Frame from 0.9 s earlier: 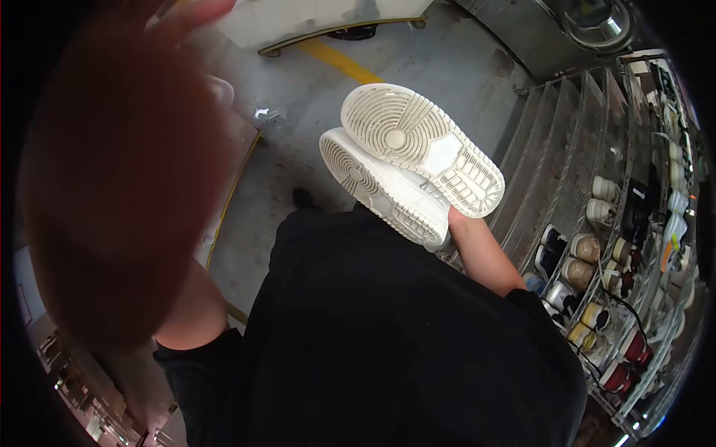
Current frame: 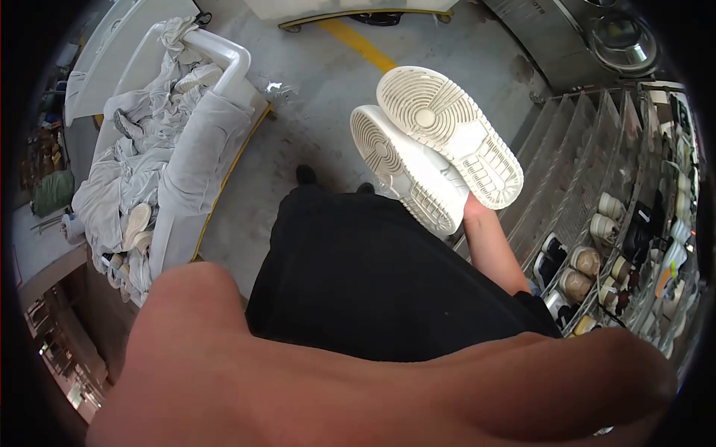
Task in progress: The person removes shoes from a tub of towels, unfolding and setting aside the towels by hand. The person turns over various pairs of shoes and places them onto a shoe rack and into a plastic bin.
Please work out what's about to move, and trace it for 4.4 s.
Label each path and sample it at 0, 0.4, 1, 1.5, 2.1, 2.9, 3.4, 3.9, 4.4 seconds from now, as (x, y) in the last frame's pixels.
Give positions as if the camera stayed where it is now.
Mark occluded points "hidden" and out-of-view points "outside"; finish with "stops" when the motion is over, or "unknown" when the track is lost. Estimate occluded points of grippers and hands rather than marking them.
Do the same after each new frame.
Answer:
pair of white sneakers: hidden hidden hidden hidden hidden (512, 125) (479, 121) (476, 100) (523, 122)

